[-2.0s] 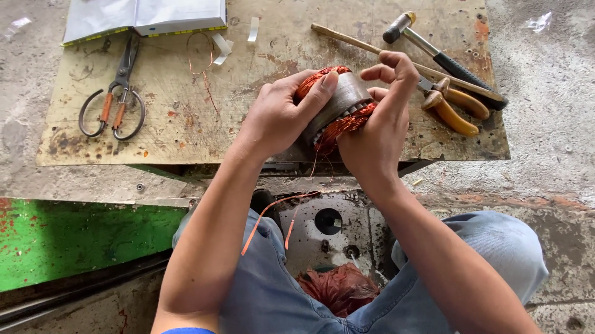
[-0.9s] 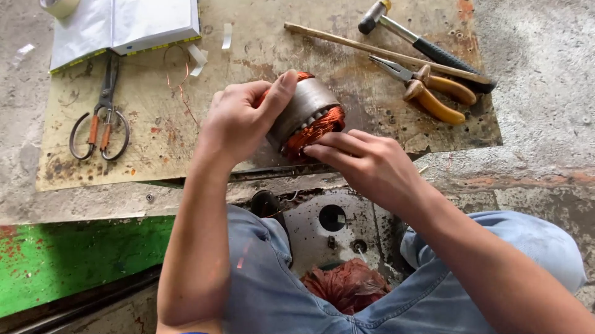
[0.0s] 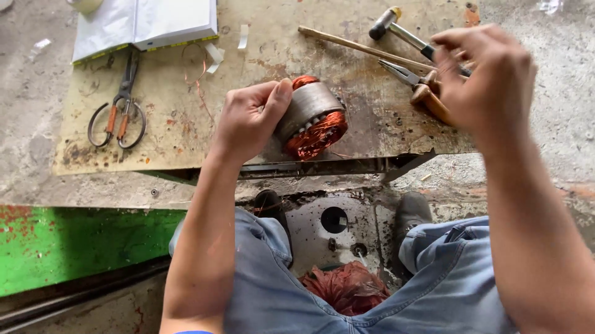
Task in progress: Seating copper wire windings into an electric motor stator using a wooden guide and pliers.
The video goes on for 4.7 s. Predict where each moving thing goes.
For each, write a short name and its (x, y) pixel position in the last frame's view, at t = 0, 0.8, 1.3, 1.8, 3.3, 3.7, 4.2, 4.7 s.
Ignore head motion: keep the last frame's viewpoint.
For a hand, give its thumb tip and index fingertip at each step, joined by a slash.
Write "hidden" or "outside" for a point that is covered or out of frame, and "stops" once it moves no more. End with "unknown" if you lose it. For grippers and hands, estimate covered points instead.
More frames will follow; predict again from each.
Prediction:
motor stator with copper windings: (311, 116) (296, 114) (292, 114) (299, 115) (325, 101) (313, 103) (317, 103) (320, 100)
small mallet with black grip: (426, 49) (423, 178) (357, 182) (426, 147) (447, 41) stops
thin white insulation strip: hidden hidden hidden hidden (399, 84) (373, 129) stops
left hand: (286, 86)/(273, 122) (272, 105)/(272, 123) (270, 103)/(257, 130) (280, 104)/(276, 109) (325, 84)/(327, 50) (308, 92)/(316, 67) (302, 92)/(306, 87) (299, 97)/(306, 82)
right hand: (437, 54)/(428, 53) (413, 171)/(408, 176) (353, 197)/(353, 172) (408, 163)/(410, 138) (399, 113)/(399, 91) (321, 171)/(317, 150) (297, 152)/(306, 133) (293, 185)/(310, 198)

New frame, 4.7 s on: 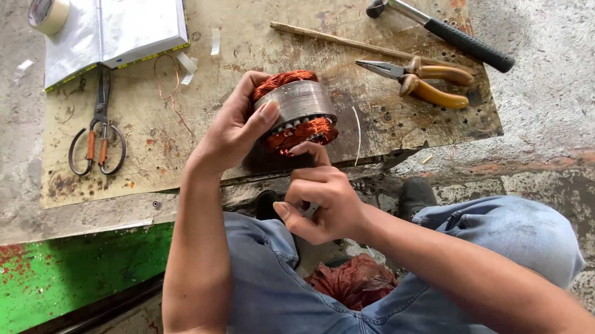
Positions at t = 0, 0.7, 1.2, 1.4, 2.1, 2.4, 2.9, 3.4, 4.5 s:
small mallet with black grip: (432, 25) (432, 25) (432, 25) (432, 25) (432, 25) (432, 25) (432, 25) (437, 29) (346, 176)
left hand: (274, 108)/(281, 89) (279, 108)/(279, 88) (280, 107)/(282, 90) (280, 107)/(282, 91) (280, 108)/(282, 93) (280, 108)/(282, 94) (278, 110)/(278, 82) (290, 148)/(290, 83) (280, 154)/(272, 81)
right hand: (275, 206)/(295, 218) (268, 203)/(288, 212) (265, 194)/(282, 203) (265, 195)/(281, 204) (263, 203)/(280, 208) (266, 214)/(280, 219) (312, 190)/(318, 195) (446, 45)/(455, 33) (370, 205)/(354, 183)

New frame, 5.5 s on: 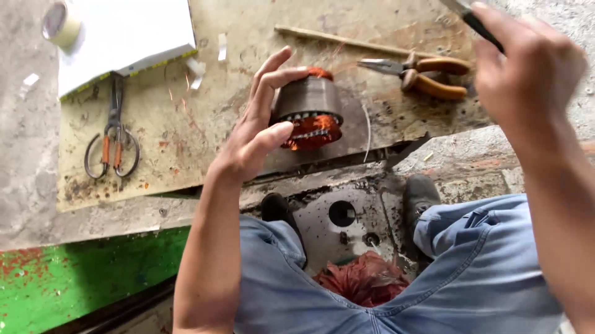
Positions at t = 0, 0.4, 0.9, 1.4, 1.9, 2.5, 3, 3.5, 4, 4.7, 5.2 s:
motor stator with copper windings: (309, 107) (308, 103) (302, 108) (295, 111) (291, 115) (295, 107) (297, 110) (305, 103) stops
small mallet with black grip: (471, 19) (432, 10) stops
left hand: (288, 130)/(303, 76) (288, 135)/(288, 67) (266, 104)/(267, 59) (268, 103)/(263, 67) (290, 77)/(294, 51) (272, 91)/(285, 85) (277, 90)/(293, 97) (286, 85)/(290, 99) (283, 84)/(298, 77) (291, 77)/(286, 85) (289, 77)/(288, 85)
right hand: (479, 39)/(478, 6) (367, 86)/(356, 58) (338, 145)/(334, 109) (349, 144)/(345, 131) (334, 171)/(331, 166) (334, 117)/(310, 75) (336, 114)/(309, 60) (345, 118)/(310, 58) (315, 207)/(332, 206) (314, 187)/(331, 189) (313, 178)/(336, 184)

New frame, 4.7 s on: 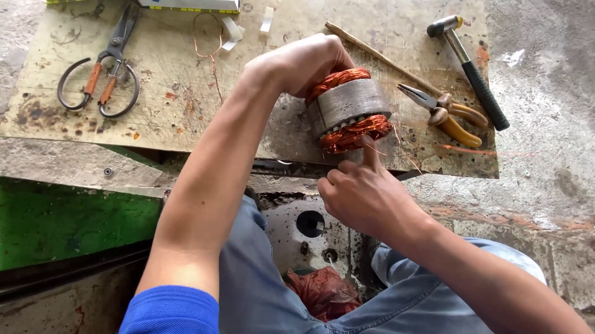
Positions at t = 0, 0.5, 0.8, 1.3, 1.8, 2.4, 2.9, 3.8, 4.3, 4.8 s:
left hand: (351, 76)/(345, 82) (352, 76)/(349, 82) (343, 82)/(343, 92) (338, 81)/(364, 66) (430, 40)/(388, 31) (333, 52)/(356, 40) (372, 49)/(370, 51) (355, 45)/(356, 36) (99, 279)/(102, 268) (196, 276)/(191, 264)
right hand: (328, 193)/(343, 199) (330, 182)/(348, 195) (325, 191)/(344, 194) (335, 192)/(346, 202) (386, 152)/(389, 126) (373, 132)/(402, 88) (394, 141)/(407, 79) (398, 146)/(391, 102) unknown

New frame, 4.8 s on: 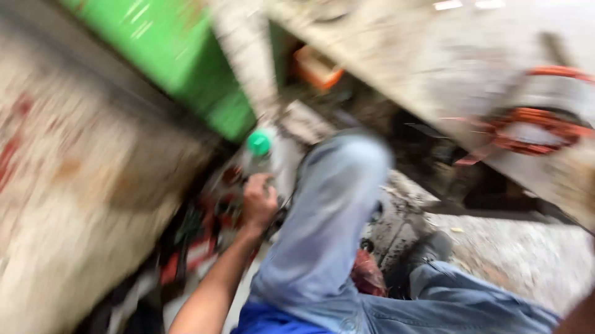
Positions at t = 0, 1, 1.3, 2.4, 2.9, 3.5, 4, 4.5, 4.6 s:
slotted winding jig with black tubes: hidden hidden hidden hidden (285, 171) outside outside outside outside
left hand: (274, 191)/(275, 179) outside outside (265, 233)/(267, 212) (280, 159)/(279, 175) outside outside outside outside

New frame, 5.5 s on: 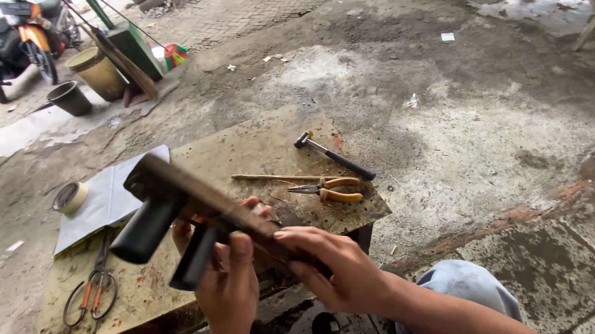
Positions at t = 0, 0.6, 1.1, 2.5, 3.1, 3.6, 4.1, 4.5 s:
slotted winding jig with black tubes: (228, 218) (260, 254) (141, 280) (157, 255) (156, 262) (147, 286) outside outside
left hand: (241, 238)/(189, 204) (261, 267)/(232, 224) (122, 260)/(105, 238) (133, 234)/(99, 232) (127, 243)/(90, 246) (131, 268)/(123, 244) (252, 319)/(235, 280) (326, 327)/(307, 288)
right hand: (297, 267)/(282, 237) (290, 258)/(289, 245) (285, 164)/(293, 154) (357, 120)/(364, 105) unknown

